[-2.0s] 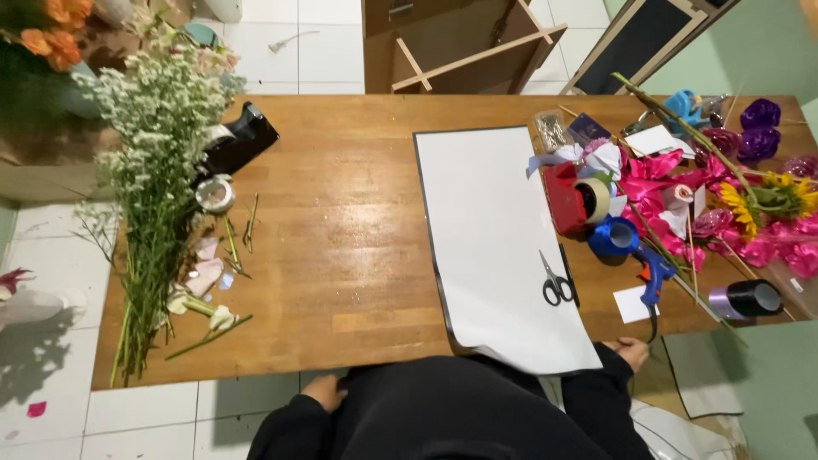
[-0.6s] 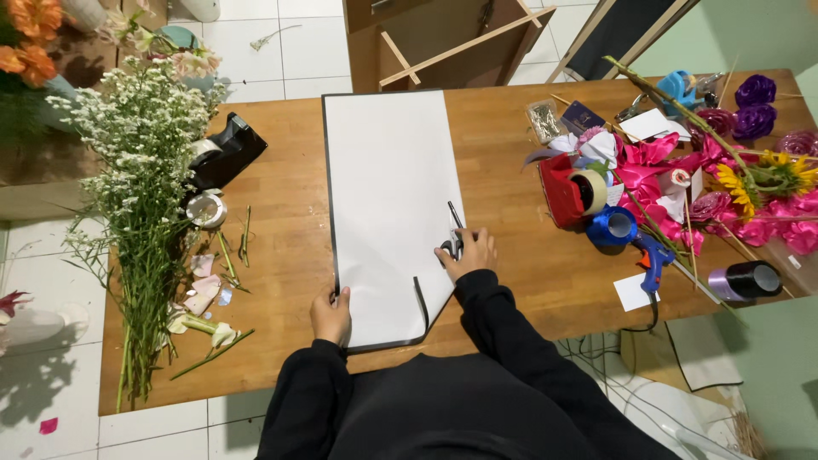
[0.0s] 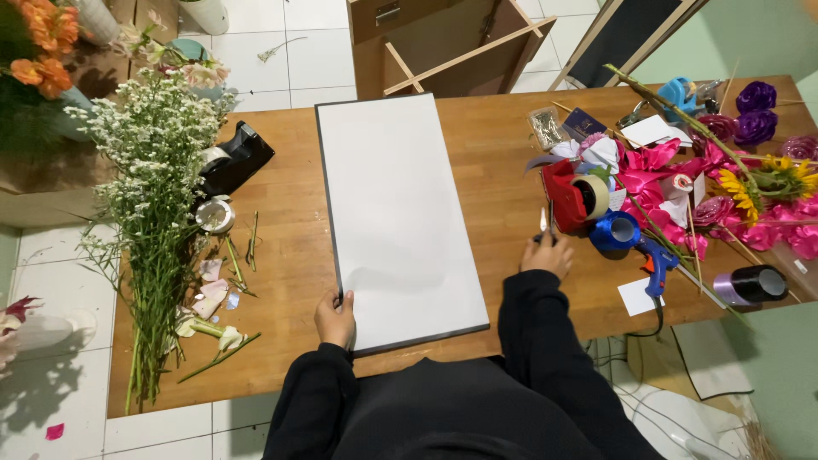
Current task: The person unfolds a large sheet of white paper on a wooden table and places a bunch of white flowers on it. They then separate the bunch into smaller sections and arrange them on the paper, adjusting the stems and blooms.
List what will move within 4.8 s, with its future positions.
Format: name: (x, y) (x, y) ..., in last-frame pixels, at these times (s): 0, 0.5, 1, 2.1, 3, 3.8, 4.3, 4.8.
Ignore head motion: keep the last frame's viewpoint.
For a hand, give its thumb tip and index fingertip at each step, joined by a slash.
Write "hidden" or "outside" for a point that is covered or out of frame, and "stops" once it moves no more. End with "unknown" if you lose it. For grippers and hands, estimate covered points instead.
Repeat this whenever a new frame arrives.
large white paper sheet with black border: (399, 224) (421, 220) (381, 213) (392, 204) (379, 234) (365, 220) (390, 218) (395, 230)
thin black strip: (551, 217) (566, 229) stops
left hand: (350, 292)/(347, 294) (384, 305)/(389, 297) (398, 293)/(375, 283) (408, 287)/(404, 281) (277, 294)/(272, 296) (432, 303)/(416, 263) (441, 317)/(422, 274) (440, 316)/(425, 272)
right hand: (531, 243)/(547, 233) (446, 267)/(438, 254) (411, 283)/(436, 271) (402, 302)/(409, 278) (542, 254)/(545, 257) (477, 243)/(484, 240) (527, 230)/(544, 235) (571, 210)/(620, 205)

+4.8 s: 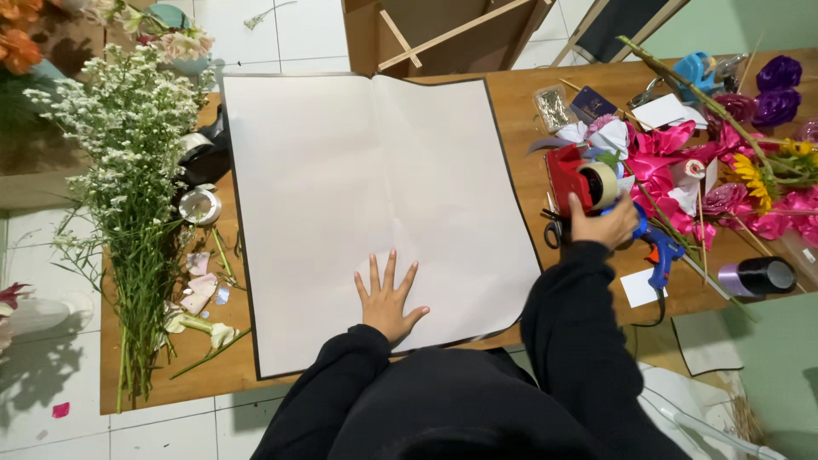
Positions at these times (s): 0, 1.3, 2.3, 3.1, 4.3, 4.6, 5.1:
large white paper sheet with black border: (383, 220) (391, 214) (397, 206) stops
red tape dispenser: (578, 183) (506, 183) stops
large bunch of white flowers: (133, 189) (133, 189) (133, 189) (133, 189) (126, 183) (93, 174) (287, 158)
left hand: (431, 309)/(416, 263) (442, 303)/(437, 261) (541, 388)/(522, 392) (200, 136)/(206, 138) (106, 327)/(76, 305) (85, 330)/(41, 302) (250, 311)/(229, 279)
right hand: (571, 196)/(623, 192) (499, 198)/(536, 191) (511, 97)/(523, 92) (358, 436)/(360, 426) (310, 297)/(312, 290) (275, 269)/(276, 262) (232, 280)/(245, 264)

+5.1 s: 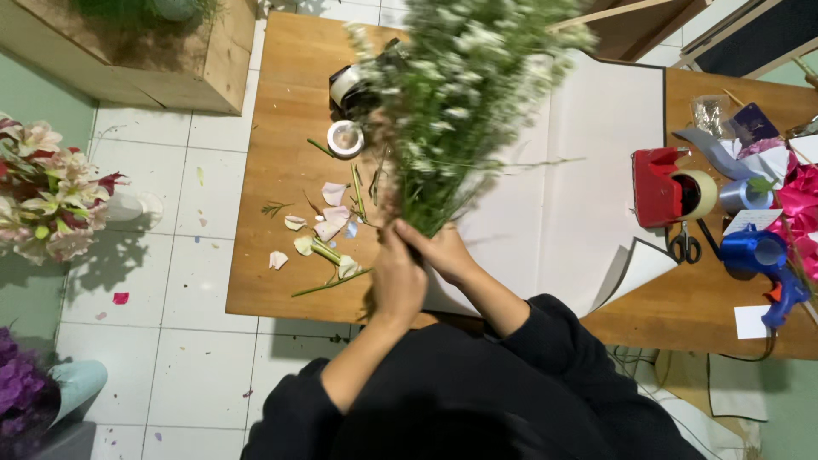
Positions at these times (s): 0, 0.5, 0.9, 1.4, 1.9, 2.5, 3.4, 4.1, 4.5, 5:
large bunch of white flowers: (463, 115) (523, 136) (529, 140) (532, 139) (541, 135) stops
long green stem cutting: (330, 284) (330, 284) (330, 284) (355, 263) (292, 259) stops
loose petals and stem scraps: (332, 224) (332, 224) (333, 217) (334, 215) (304, 201) (298, 213) (302, 221) stops
left hand: (407, 258)/(397, 223) (372, 281)/(334, 251) (320, 238)/(318, 233) (335, 275)/(344, 262) (377, 165)/(360, 137) (324, 197)/(315, 193) (392, 158)/(385, 143) (370, 172)/(353, 179) (291, 245)/(279, 228) (461, 215)/(440, 214)
right hand: (400, 224)/(405, 212) (529, 229)/(541, 215) (536, 242)/(568, 218) (560, 269)/(583, 232) (590, 285)/(611, 244) (568, 254)/(598, 235) (576, 237)/(606, 228) (566, 236)/(597, 227) (574, 226)/(647, 192) (518, 157)/(521, 117)

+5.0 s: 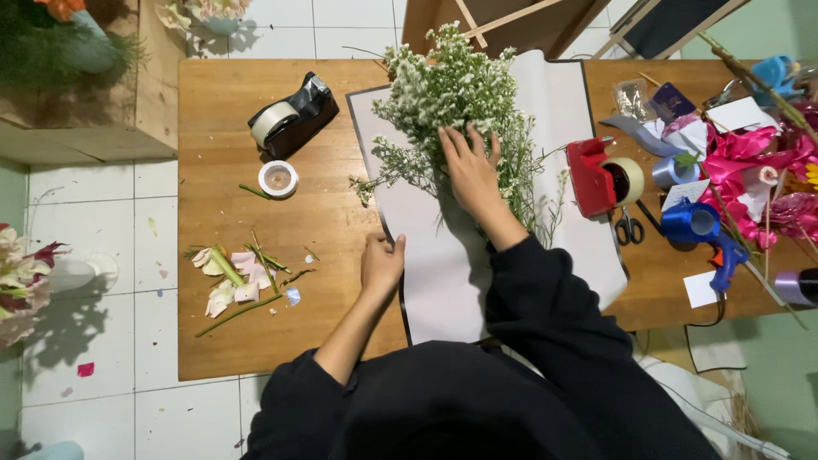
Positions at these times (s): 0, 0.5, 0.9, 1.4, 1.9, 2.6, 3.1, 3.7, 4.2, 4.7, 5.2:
black tape dispenser: (294, 118) (294, 118) (294, 118) (294, 118) (294, 118) (294, 118) (294, 118) (296, 116) (249, 111) (230, 120) (230, 120)
large bunch of white flowers: (463, 141) (442, 154) (441, 154) (450, 151) (461, 148) (476, 145) (467, 149) (473, 145) (476, 140) (461, 127) (446, 153)
left hand: (402, 236)/(384, 237) (351, 237)/(350, 241) (361, 228)/(352, 229) (390, 186)/(373, 168) (336, 189)/(328, 188) (387, 235)/(385, 211) (384, 243)/(348, 229) (293, 135)/(253, 103) (253, 136)/(215, 121) (400, 194)/(399, 190) (467, 214)/(444, 209)
right hand: (449, 169)/(442, 132) (515, 149)/(515, 149) (485, 247)/(498, 221) (497, 274)/(528, 240) (552, 265)/(554, 255) (582, 253)/(582, 247) (528, 251)/(553, 236) (544, 239)/(546, 235) (540, 240)/(541, 237) (541, 229)/(538, 233) (489, 262)/(487, 257)

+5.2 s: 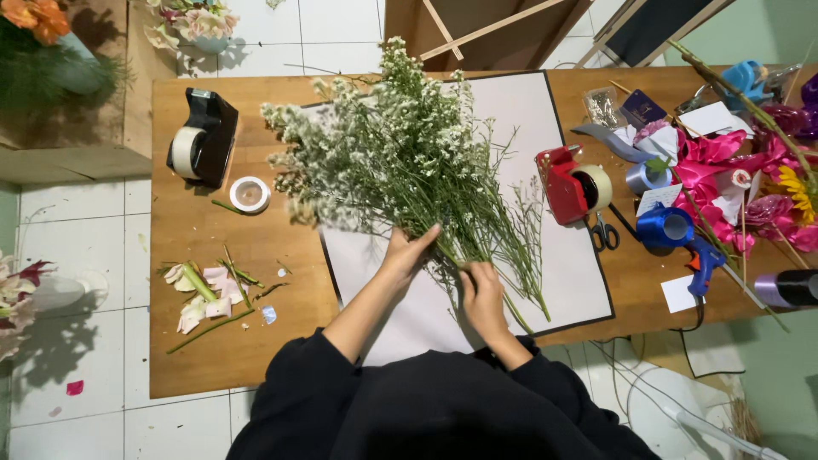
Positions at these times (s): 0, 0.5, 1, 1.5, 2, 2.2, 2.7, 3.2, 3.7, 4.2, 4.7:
large bunch of white flowers: (415, 166) (434, 161) (428, 157) (432, 160) (499, 137) (537, 132) (532, 140) stops
small bunch of white flowers: hidden (350, 178) (340, 176) (342, 174) (344, 178) (348, 176) (356, 174) (396, 178) (391, 150) (382, 182) (392, 187)
left hand: (438, 226)/(418, 221) (419, 231)/(414, 221) (400, 219)/(403, 229) (397, 219)/(403, 223) (390, 220)/(396, 221) (390, 220)/(395, 221) (397, 216)/(411, 219) (438, 267)/(421, 231) (418, 242)/(409, 234) (408, 251)/(406, 241) (407, 247)/(401, 234)
right hand: (462, 273)/(460, 268) (466, 245)/(484, 226) (458, 245)/(519, 212) (455, 254)/(493, 220) (542, 241)/(553, 215) (563, 236)/(574, 218) (533, 229)/(568, 217) (505, 255)/(498, 238) (503, 237)/(499, 251) (522, 235)/(509, 246) (523, 245)/(513, 248)

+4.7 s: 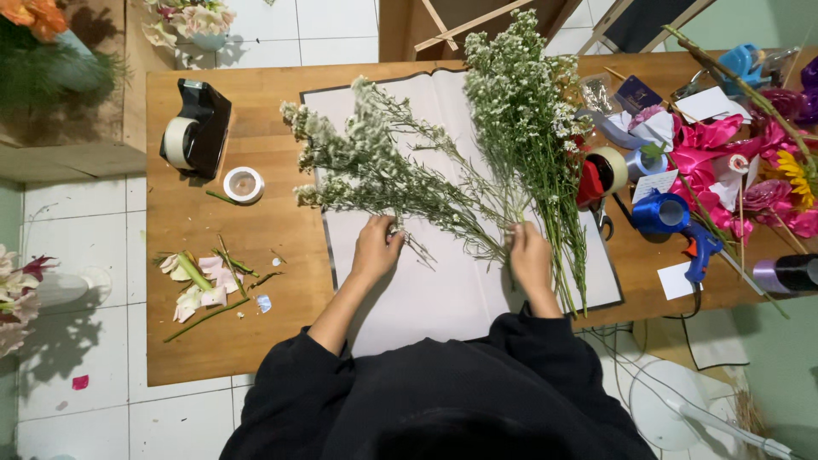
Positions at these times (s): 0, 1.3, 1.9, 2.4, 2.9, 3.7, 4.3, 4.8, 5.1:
small bunch of white flowers: (383, 172) (364, 172) (363, 170) (356, 163) (352, 162) (360, 169) (364, 132) (357, 154) (356, 148)
left hand: (401, 234)/(395, 222) (420, 226)/(417, 204) (384, 205)/(379, 202) (313, 194)/(322, 190) (391, 209)/(394, 211) (412, 246)/(411, 229) (387, 222)/(379, 214) (393, 214)/(388, 209) (416, 206)/(422, 191)
right hand: (517, 229)/(507, 233) (502, 201)/(499, 201) (459, 218)/(458, 214) (476, 202)/(488, 192) (448, 210)/(437, 195) (441, 222)/(441, 217) (446, 192)/(442, 184) (430, 209)/(432, 204) (450, 180)/(457, 165)

